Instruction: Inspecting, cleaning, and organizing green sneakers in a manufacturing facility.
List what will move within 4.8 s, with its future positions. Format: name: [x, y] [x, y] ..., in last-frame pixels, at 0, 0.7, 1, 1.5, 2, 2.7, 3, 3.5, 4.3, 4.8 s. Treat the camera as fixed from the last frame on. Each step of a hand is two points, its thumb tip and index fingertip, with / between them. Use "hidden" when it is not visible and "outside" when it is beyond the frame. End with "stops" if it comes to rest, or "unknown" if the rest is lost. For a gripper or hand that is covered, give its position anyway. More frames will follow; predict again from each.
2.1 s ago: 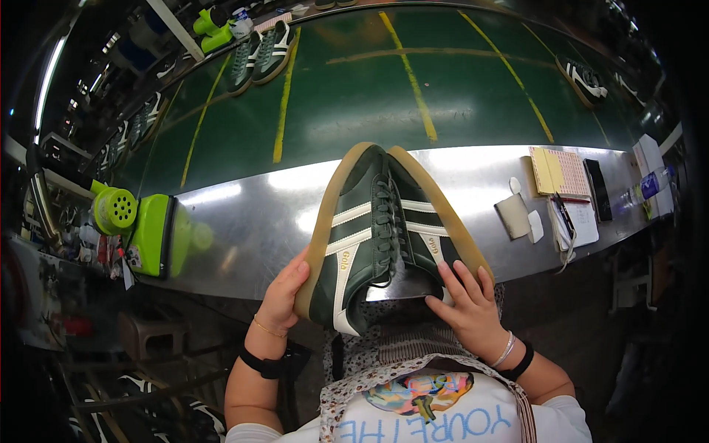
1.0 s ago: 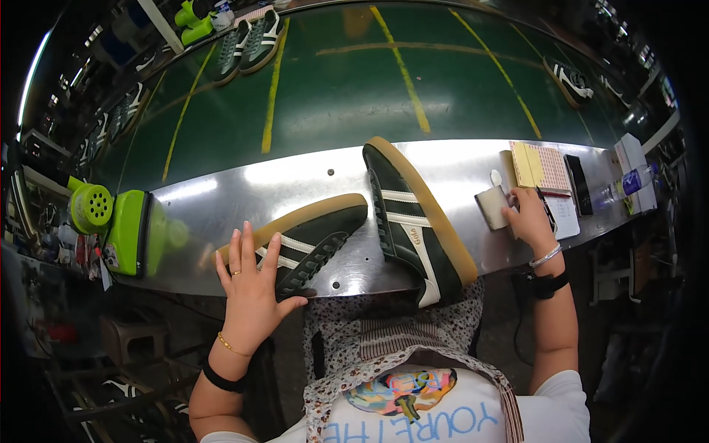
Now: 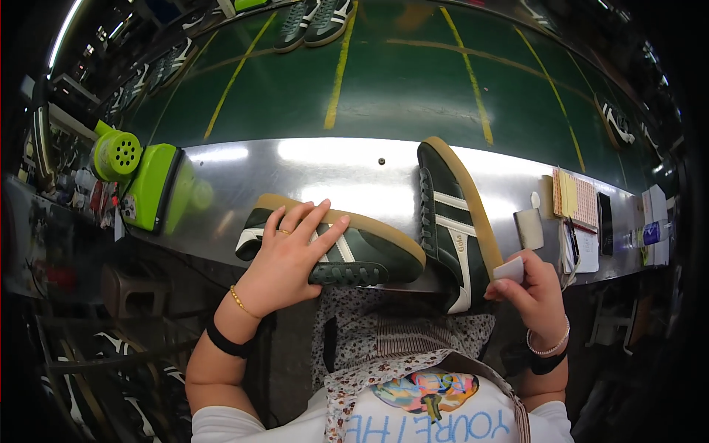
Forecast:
small white cleaning pad: [508, 270] [393, 237] [365, 225] [386, 233] [365, 225] [380, 233] [371, 229] [367, 224] [368, 228] [364, 221]
left hand: [316, 281]/[345, 222] [335, 286]/[348, 226] [336, 283]/[351, 225] stops
right hand: [501, 276]/[504, 269] [398, 251]/[410, 246] [395, 238]/[392, 232] [392, 241]/[401, 237] [394, 239]/[392, 231] [400, 242]/[396, 236] [396, 240]/[395, 235] [389, 238]/[386, 230] [396, 241]/[391, 233] [389, 235]/[388, 230]

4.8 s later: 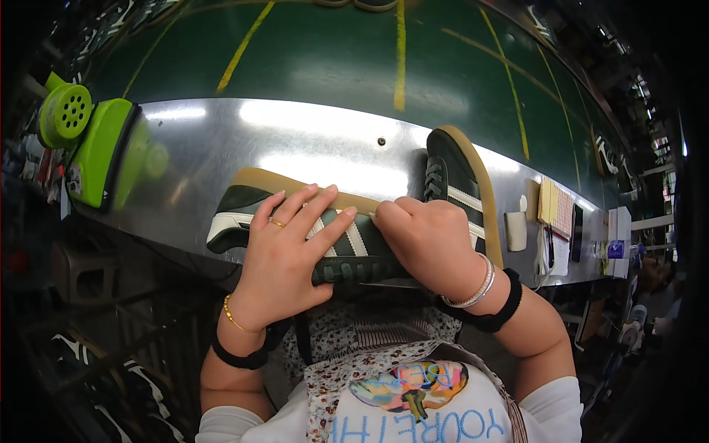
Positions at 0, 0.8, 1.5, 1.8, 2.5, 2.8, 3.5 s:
green sneaker with white stripes: [321, 230] [320, 233] [326, 235] [321, 232] [330, 175] [343, 205] [347, 180]
green sneaker with white stripes: [460, 196] [460, 196] [460, 196] [460, 196] [460, 196] [456, 225] [480, 208]
small white cleaning pad: [373, 216] [379, 222] [432, 206] [383, 219] [520, 224] [525, 229] [525, 229]
left hand: [326, 276]/[352, 215] [326, 278]/[348, 219] [325, 276]/[345, 218] [323, 275]/[346, 215] [335, 223]/[295, 143] [321, 204]/[310, 166] [326, 183]/[369, 181]
right hand: [393, 230]/[394, 226] [393, 229]/[395, 224] [423, 215]/[443, 217] [394, 229]/[405, 228] [521, 227]/[539, 206] [477, 245]/[473, 214] [495, 211]/[468, 200]

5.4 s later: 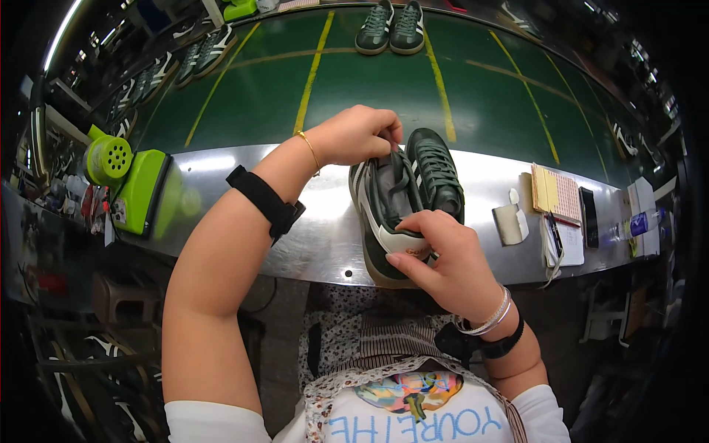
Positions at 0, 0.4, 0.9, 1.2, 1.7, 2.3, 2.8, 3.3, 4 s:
green sneaker with white stripes: [387, 210] [383, 210] [254, 196] [174, 203] [166, 194] stops
green sneaker with white stripes: [439, 186] [437, 198] [303, 184] [204, 185] stops
green sneaker with white stripes: [408, 28] [408, 28] [408, 28] [408, 28] [408, 28] [423, 33] [436, 31] [314, 176] [327, 165]
green sneaker with white stripes: [374, 28] [374, 28] [374, 28] [374, 28] [374, 28] [374, 28] [374, 28] [374, 28] [399, 29]
left hand: [380, 149]/[392, 140] [383, 215]/[368, 160] [237, 228]/[229, 199] [162, 224]/[157, 213] [290, 245]/[287, 231] [283, 251]/[278, 237] [278, 252]/[274, 238] [287, 262]/[230, 228] [292, 271]/[269, 236]
right hand: [396, 259]/[403, 235] [442, 237]/[467, 192] [314, 232]/[335, 178] [216, 271]/[211, 234] [355, 113]/[359, 100] [418, 52]/[429, 62] [443, 45]/[449, 49] [353, 121]/[349, 132] [389, 53]/[419, 58]

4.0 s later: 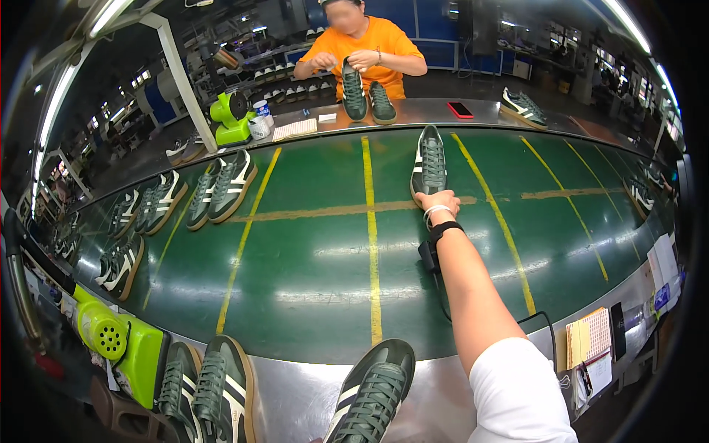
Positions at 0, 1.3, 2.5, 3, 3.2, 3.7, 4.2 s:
green sneaker with white stripes: [372, 399] [415, 420] [395, 415] [385, 408] stops
green sneaker with white stripes: [429, 166] [475, 413] [457, 400] [437, 394] stops
left hand: outside outside/[383, 430] outside [340, 440]/[342, 423] [343, 438]/[343, 427] [355, 442]/[353, 433] [351, 442]/[348, 434]
right hand: [417, 197]/[450, 197] [502, 427]/[515, 383] outside/[492, 420] [545, 378]/[546, 368] [575, 335]/[575, 333] [566, 336]/[569, 334] [568, 327]/[569, 327]

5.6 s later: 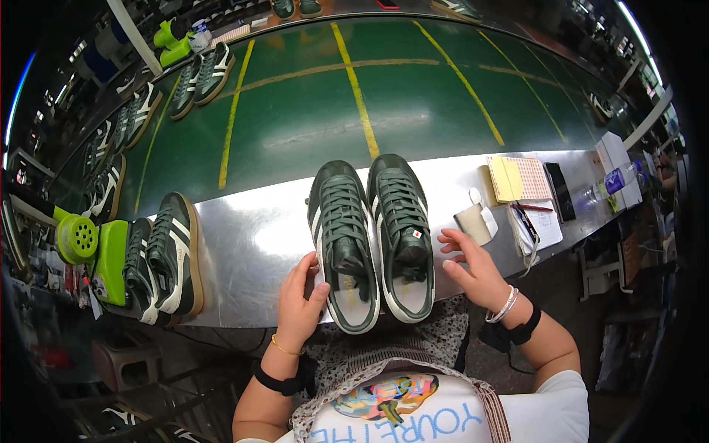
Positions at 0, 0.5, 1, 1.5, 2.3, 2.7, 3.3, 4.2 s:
green sneaker with white stripes: [345, 246] [330, 250] [327, 250] [318, 249] [310, 249] [299, 255] [298, 257] [292, 240]
green sneaker with white stripes: [401, 238] [419, 243] [407, 244] [405, 239] [391, 239] [389, 246] [394, 244] [347, 230]
left hand: [328, 282]/[315, 258] [316, 298]/[316, 266] [304, 293]/[322, 278] [303, 307]/[311, 276] [319, 306]/[293, 269] [274, 281]/[261, 252] [265, 269]/[277, 252] [251, 258]/[239, 233]
right hand: [438, 272]/[443, 239] [430, 287]/[422, 255] [416, 291]/[404, 269] [419, 297]/[407, 263] [400, 304]/[403, 263] [405, 289]/[424, 243] [422, 267]/[418, 242] [379, 258]/[381, 239]

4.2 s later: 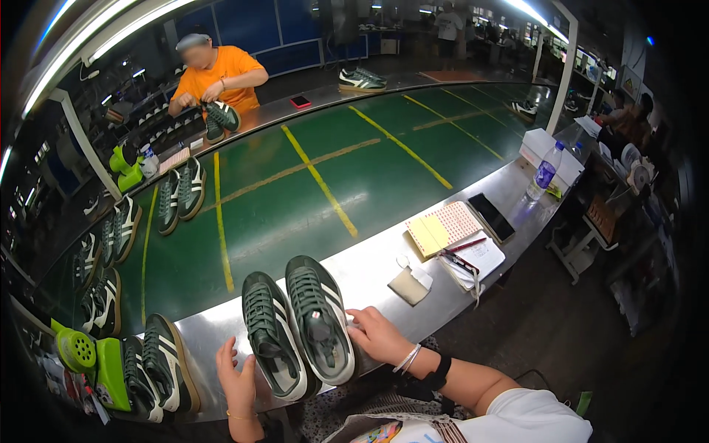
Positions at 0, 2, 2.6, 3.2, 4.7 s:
right hand: [350, 331]/[347, 316] [311, 247]/[308, 234] [315, 246]/[312, 234] [325, 236]/[321, 229] [333, 241]/[323, 238]

